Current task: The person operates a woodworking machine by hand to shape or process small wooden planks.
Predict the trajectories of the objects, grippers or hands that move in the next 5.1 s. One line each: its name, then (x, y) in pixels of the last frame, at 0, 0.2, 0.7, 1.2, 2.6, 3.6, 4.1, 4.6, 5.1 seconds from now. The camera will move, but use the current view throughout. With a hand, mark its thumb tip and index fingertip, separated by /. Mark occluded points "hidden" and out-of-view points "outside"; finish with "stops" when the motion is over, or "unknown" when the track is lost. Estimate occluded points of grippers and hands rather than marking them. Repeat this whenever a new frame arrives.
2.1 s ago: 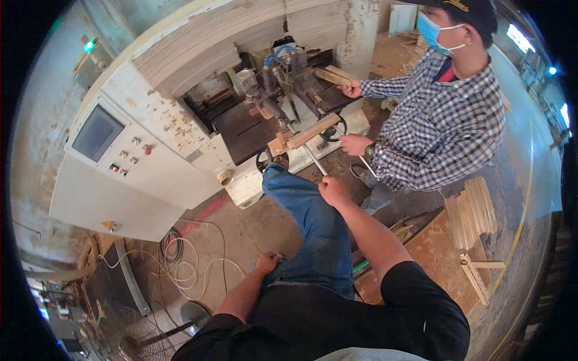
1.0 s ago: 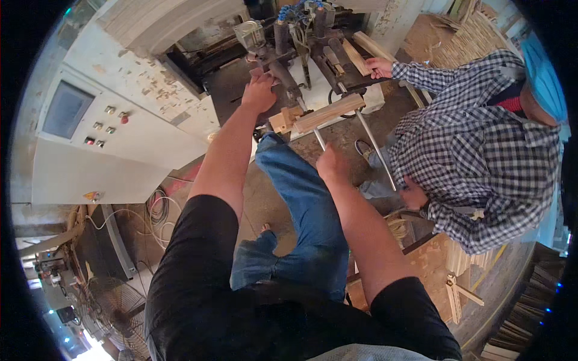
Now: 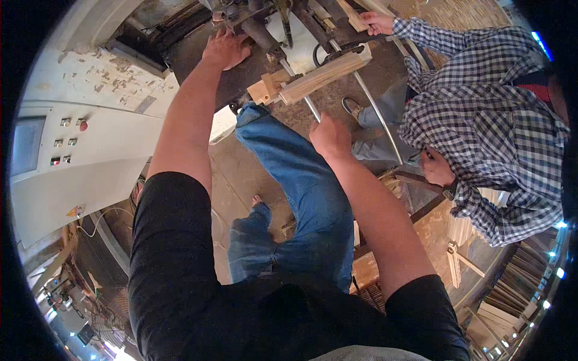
small wooden plank: (240, 39) (214, 35) (193, 75) stops
small wooden plank: (322, 74) (322, 74) (318, 70) (275, 77) hidden hidden hidden (245, 39) (251, 39)
left hand: (248, 46)/(241, 34) (235, 56)/(230, 47) (283, 91)/(277, 76) (256, 104)/(244, 96) (232, 30)/(235, 32) (227, 30)/(225, 33) (234, 35)/(224, 33) (243, 33)/(234, 35) (240, 33)/(234, 32)

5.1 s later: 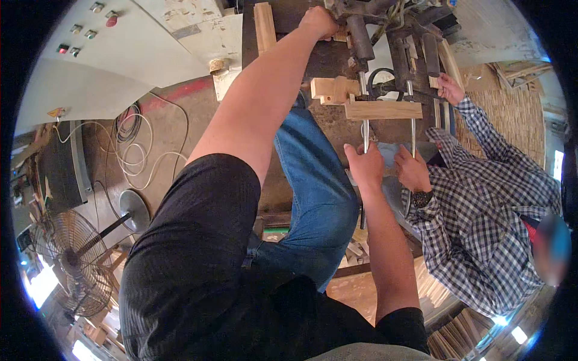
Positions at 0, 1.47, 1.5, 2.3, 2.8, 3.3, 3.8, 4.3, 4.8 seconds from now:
left hand: (331, 22)/(324, 17) (284, 63)/(267, 45) (281, 60)/(262, 44) (284, 56)/(265, 44) (282, 55)/(267, 44) (288, 59)/(267, 45) (285, 61)/(262, 46) (261, 209)/(257, 199) (259, 209)/(257, 202)
right hand: (349, 148)/(364, 149) (353, 156)/(361, 156) (353, 156)/(361, 156) (359, 151)/(361, 150) (359, 150)/(360, 149) (360, 157)/(365, 156) (365, 159)/(371, 159) (371, 145)/(378, 147) (372, 135)/(375, 137)

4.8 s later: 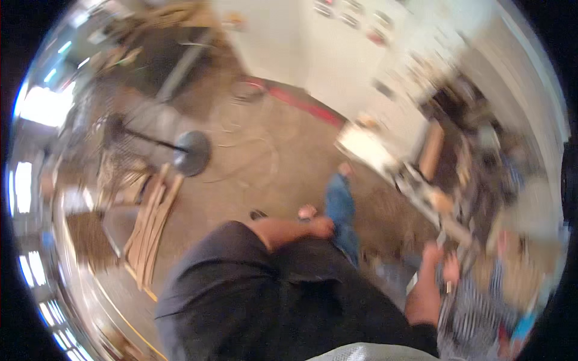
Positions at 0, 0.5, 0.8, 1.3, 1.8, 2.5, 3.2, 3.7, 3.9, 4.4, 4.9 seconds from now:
small wooden plank: (432, 149) (432, 149) (432, 149) (432, 149) (432, 149) (432, 149) (432, 149) (427, 151) (427, 143) (410, 188) (408, 222)
small wooden plank: (463, 167) (463, 167) (463, 167) (463, 167) (463, 167) (456, 165) (443, 145) (436, 152) stops
small pale wooden plank: (457, 230) (457, 230) (457, 230) (457, 230) (457, 230) (452, 232) (460, 196) (448, 136) (455, 152) stops
left hand: (329, 240)/(330, 235) (331, 234)/(327, 232) (333, 238)/(328, 236) (345, 243)/(338, 238) (442, 186)/(450, 178) (448, 170)/(457, 174) (439, 175)/(448, 174) (447, 152)/(447, 149) (451, 161)/(454, 155) (454, 175)/(451, 167) (452, 174)/(448, 163)
right hand: (431, 241)/(430, 243) (432, 239)/(433, 240) (427, 240)/(429, 243) (424, 236)/(425, 239) (421, 238)/(423, 242) (432, 222)/(425, 224) (434, 211)/(428, 213) (423, 163)/(428, 167) (415, 169)/(424, 166) (399, 210)/(412, 206) (391, 241)/(404, 241)

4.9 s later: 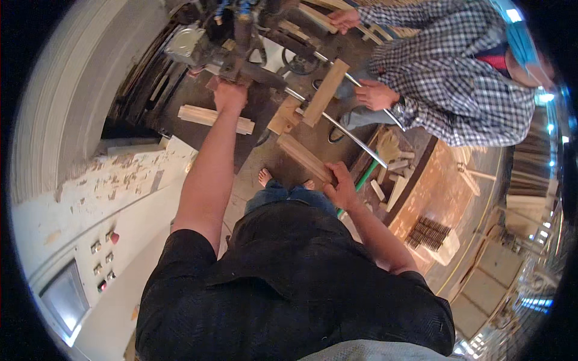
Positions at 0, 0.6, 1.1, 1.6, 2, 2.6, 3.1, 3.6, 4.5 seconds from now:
small wooden plank: (305, 158) (337, 155) (445, 262) (432, 258) (420, 254) hidden hidden hidden hidden
small wooden plank: (215, 119) (215, 119) (215, 119) (215, 119) (217, 121) (416, 201) (418, 261) stops
small pale wooden plank: (217, 72) hidden hidden hidden hidden hidden hidden hidden (236, 76)
left hand: (244, 81)/(230, 83) (230, 84)/(227, 74) (219, 110)/(215, 94) (205, 131)/(211, 107) (223, 125)/(225, 107) (408, 214)/(416, 197) (329, 199)/(335, 190) (284, 172)/(284, 164) (341, 160)/(335, 155)
right hand: (326, 185)/(327, 165) (352, 194)/(360, 175) (431, 263)/(438, 263) (416, 252)/(415, 247) (395, 238)/(393, 237) (391, 227)/(403, 214) (416, 262)/(416, 262) (397, 234)/(401, 231) (353, 230)/(355, 223)

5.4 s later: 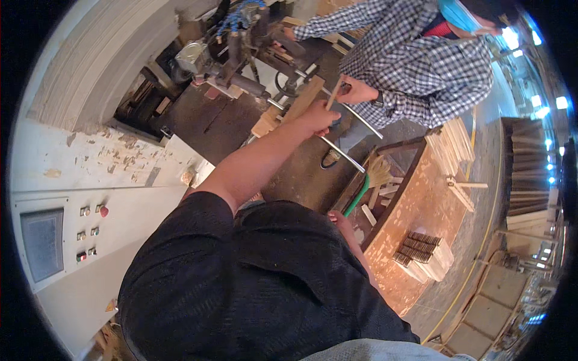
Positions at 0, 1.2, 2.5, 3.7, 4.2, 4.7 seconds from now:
small pale wooden plank: (226, 88) (220, 85) (221, 85) (221, 85) (219, 86) (225, 141)
small wooden plank: (333, 96) (230, 143) (244, 147) (231, 139) (234, 130) (183, 115)
left hand: (337, 110)/(333, 106) (225, 137)/(221, 128) (230, 140)/(226, 129) (230, 139)/(223, 126) (225, 135)/(221, 127) (200, 121)/(195, 119)
right hand: (326, 218)/(327, 213) (230, 101)/(240, 88) (233, 97)/(243, 93) (232, 97)/(242, 90) (228, 96)/(238, 89) (244, 154)/(251, 135)

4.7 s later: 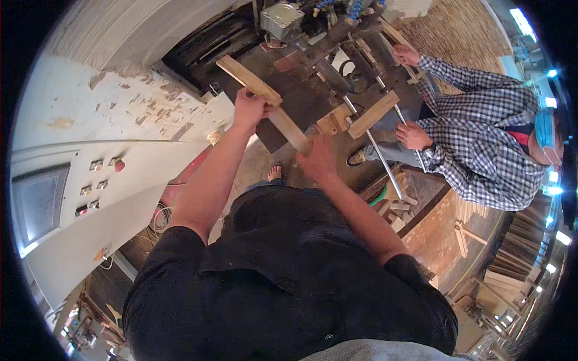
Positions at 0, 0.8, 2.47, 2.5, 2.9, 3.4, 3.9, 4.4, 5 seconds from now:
small pale wooden plank: (288, 129) (338, 179) (399, 292) (399, 293) (395, 296) (395, 296) (395, 296) (395, 296) hidden
small wooden plank: (248, 80) (294, 63) hidden hidden hidden (307, 67) stops
small tan wooden plank: (373, 115) (373, 115) (373, 115) (373, 115) (373, 115) (373, 115) (373, 115) (379, 122) (299, 138)
left hand: (264, 94)/(258, 88) (295, 67)/(296, 61) (315, 122)/(306, 108) (314, 126)/(307, 112) (306, 139)/(304, 119) (317, 168)/(315, 148) (340, 179)/(340, 170) (366, 143)/(362, 127) (304, 152)/(305, 134)
right hand: (302, 148)/(317, 134) (352, 206)/(350, 197) (397, 287)/(395, 296) (398, 288)/(396, 297) (395, 284)/(401, 295) (386, 285)/(395, 294) (392, 287)/(400, 296) (380, 220)/(391, 215) (375, 173)/(381, 175)

